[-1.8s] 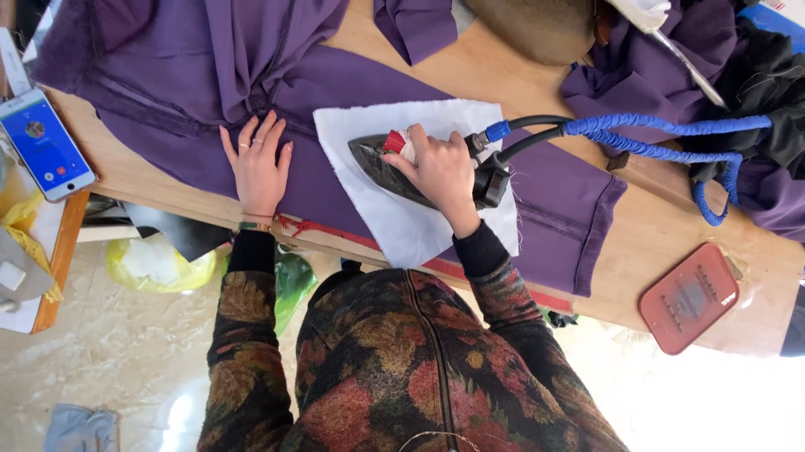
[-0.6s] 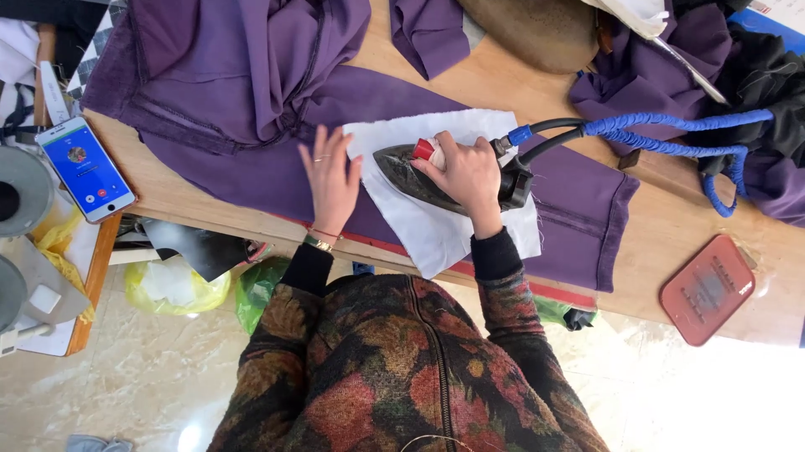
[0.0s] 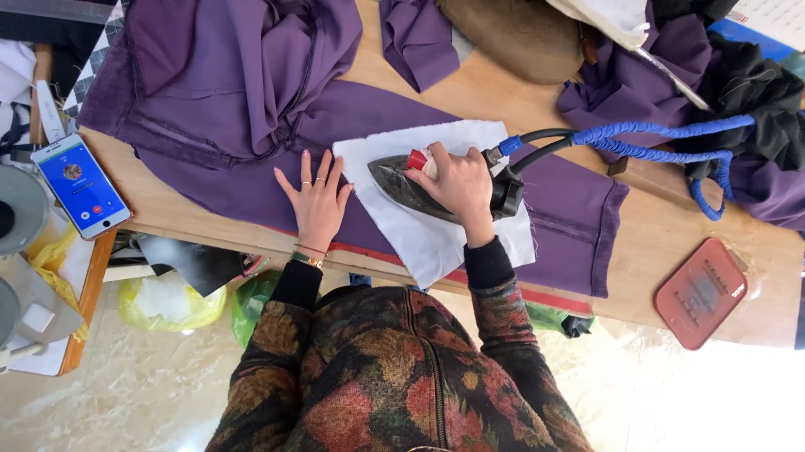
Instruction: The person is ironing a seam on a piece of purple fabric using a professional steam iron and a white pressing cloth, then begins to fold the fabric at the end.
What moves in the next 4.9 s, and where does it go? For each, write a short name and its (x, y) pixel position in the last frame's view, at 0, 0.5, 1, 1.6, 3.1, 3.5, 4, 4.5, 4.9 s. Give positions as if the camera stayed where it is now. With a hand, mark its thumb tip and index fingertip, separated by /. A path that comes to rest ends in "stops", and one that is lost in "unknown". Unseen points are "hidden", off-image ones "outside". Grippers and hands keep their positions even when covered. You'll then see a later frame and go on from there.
steam iron with red handle: (440, 182) (439, 184) (445, 183) (451, 187) (445, 184) (446, 184) (439, 186) (410, 180) (432, 184)
blue-wrapped iron hose: (664, 141) (664, 141) (664, 141) (662, 155) hidden (615, 81) stops
left hand: (353, 182)/(340, 160) (337, 179)/(317, 166) (405, 217)/(398, 202) (481, 203)/(474, 178) (467, 204)/(476, 169) (450, 197)/(450, 173) (315, 156)/(312, 138) (313, 148)/(295, 134) (309, 154)/(298, 133)
right hand: (408, 176)/(430, 157) (408, 177)/(432, 157) (526, 158)/(539, 131) (691, 151)/(703, 140) unknown

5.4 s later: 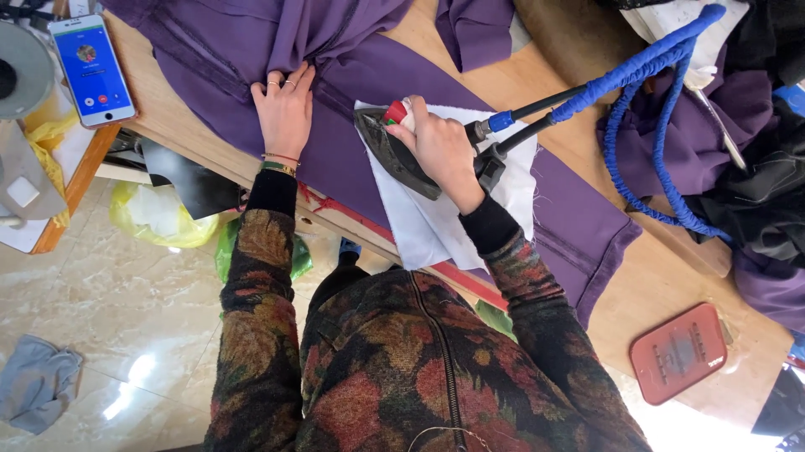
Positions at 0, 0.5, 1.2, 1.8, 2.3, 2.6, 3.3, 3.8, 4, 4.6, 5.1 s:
steam iron with red handle: (424, 147) (390, 121) (382, 116) (433, 157) (410, 138) (384, 118) (382, 117) (383, 119) (388, 120) (471, 185) (457, 177)
left hand: (307, 87)/(311, 65) (301, 87)/(310, 67) (303, 87)/(311, 66) (304, 86)/(312, 65) (303, 85)/(311, 64) (302, 85)/(310, 63) (303, 85)/(310, 64) (284, 85)/(291, 71) (296, 112)/(298, 98) (375, 137)/(353, 109) (349, 130)/(326, 108)
right hand: (386, 130)/(413, 103) (352, 96)/(385, 85) (344, 97)/(379, 77) (398, 141)/(428, 123) (370, 118)/(405, 99) (344, 94)/(376, 75) (342, 92)/(375, 75) (342, 93)/(375, 75) (348, 97)/(380, 76) (444, 171)/(469, 156) (428, 162)/(455, 143)

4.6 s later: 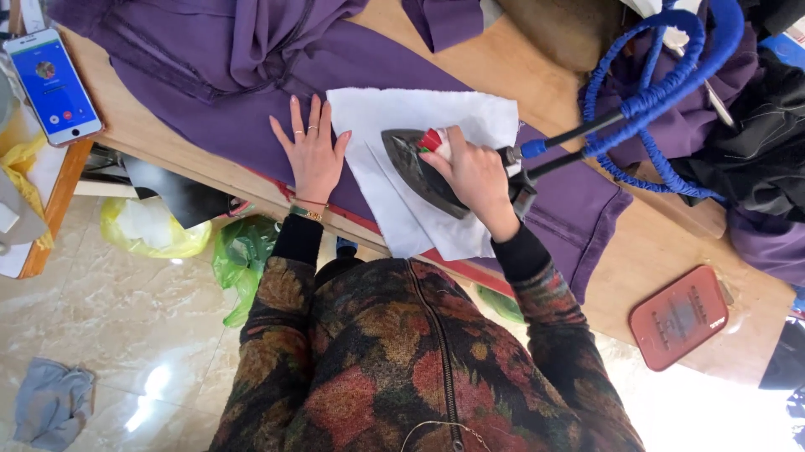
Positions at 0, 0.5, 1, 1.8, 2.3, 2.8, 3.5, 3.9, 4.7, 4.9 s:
steam iron with red handle: (453, 169) (438, 163) (359, 115) (439, 161) (423, 150) (354, 110) (465, 178) (479, 178) (456, 174) (452, 163)
left hand: (352, 130)/(326, 103) (325, 125)/(299, 105) (347, 174)/(332, 175) (365, 142)/(346, 120) (355, 141)/(333, 121) (310, 143)/(295, 127) (384, 151)/(370, 123) (390, 149)/(375, 121) (370, 135)/(355, 115) (372, 136)/(359, 116)
right hand: (423, 158)/(448, 140) (407, 150)/(432, 128) (313, 94)/(346, 73) (412, 144)/(433, 131) (389, 135)/(415, 114) (305, 88)/(336, 63) (439, 161)/(464, 153) (447, 166)/(480, 161) (415, 157)/(455, 146) (418, 135)/(458, 125)

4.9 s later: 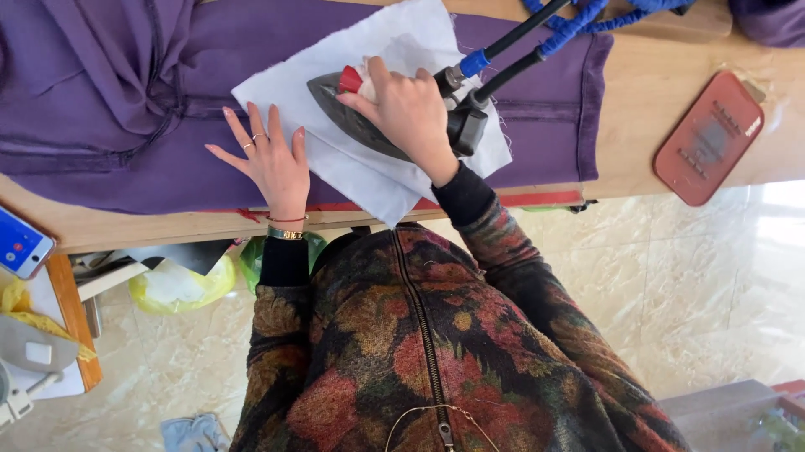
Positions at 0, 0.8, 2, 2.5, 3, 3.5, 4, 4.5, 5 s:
steam iron with red handle: (392, 110) (394, 104) (390, 112) (422, 139) (573, 183) (629, 191) (644, 195) (638, 147) (559, 98)
white pressing cloth: (375, 113) (375, 113) (375, 113) (375, 113) (383, 109) (382, 105) (526, 104) (521, 110) (510, 115)
left hand: (299, 124)/(276, 108) (328, 127)/(310, 109) (346, 162)/(320, 142) (329, 156)/(307, 137) (467, 168)/(457, 148) (487, 141)/(483, 138) (619, 121)/(622, 104) (496, 168)/(492, 136) (498, 200)/(498, 175)
right hand: (339, 102)/(375, 67) (564, 112)/(587, 85) (367, 123)/(378, 77) (419, 144)/(408, 116) (565, 186)/(563, 160) (622, 195)/(626, 179) (632, 200)/(637, 185) (617, 164)/(628, 126) (527, 101)/(550, 65)

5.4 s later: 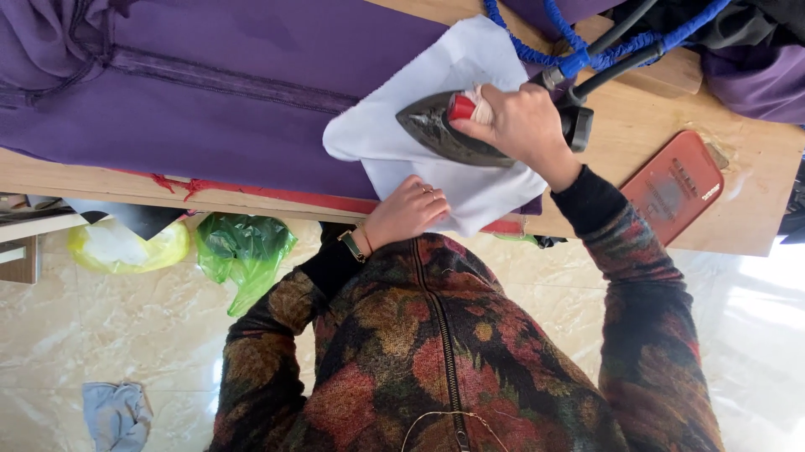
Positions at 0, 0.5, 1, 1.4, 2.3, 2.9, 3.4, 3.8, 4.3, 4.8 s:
steam iron with red handle: (491, 126) (471, 132) (438, 119) (459, 124) (443, 122) (443, 120) (451, 121) (463, 124) (482, 124) (484, 127)
left hand: (447, 212)/(441, 209) (396, 156)/(390, 136) (360, 127)/(333, 103) (361, 124)/(335, 98) (329, 132)/(305, 102) (329, 136)/(310, 103) (336, 134)/(319, 98) (338, 131)/(322, 94) (338, 128)/(322, 92) (336, 124)/(318, 89)
right hand: (455, 127)/(490, 101) (435, 138)/(472, 113) (392, 128)/(434, 99) (420, 136)/(455, 107) (410, 126)/(450, 110) (408, 125)/(451, 109) (407, 124)/(450, 104) (410, 116)/(456, 102) (408, 116)/(462, 104) (407, 125)/(461, 109)

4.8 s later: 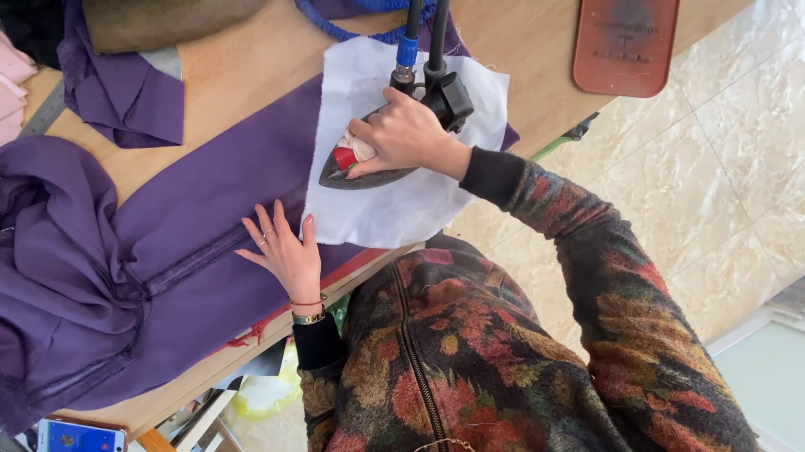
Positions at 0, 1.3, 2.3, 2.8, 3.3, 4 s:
steam iron with red handle: (392, 138) (465, 143) outside (595, 26) stops
white pressing cloth: (400, 144) (400, 144) (395, 137) (460, 160) hidden hidden
purple trousers: (189, 264) (189, 264) (189, 264) (189, 264) (189, 264) (205, 252)
left hand: (308, 214)/(278, 202) (327, 217)/(293, 210) (311, 217)/(308, 219) (417, 221)/(415, 206) (309, 226)/(279, 203) (168, 274)/(138, 264)
right hand: (348, 178)/(376, 130) (451, 151)/(444, 137) outside (469, 117)/(438, 120) (465, 20)/(480, 2) (486, 106)/(493, 102)

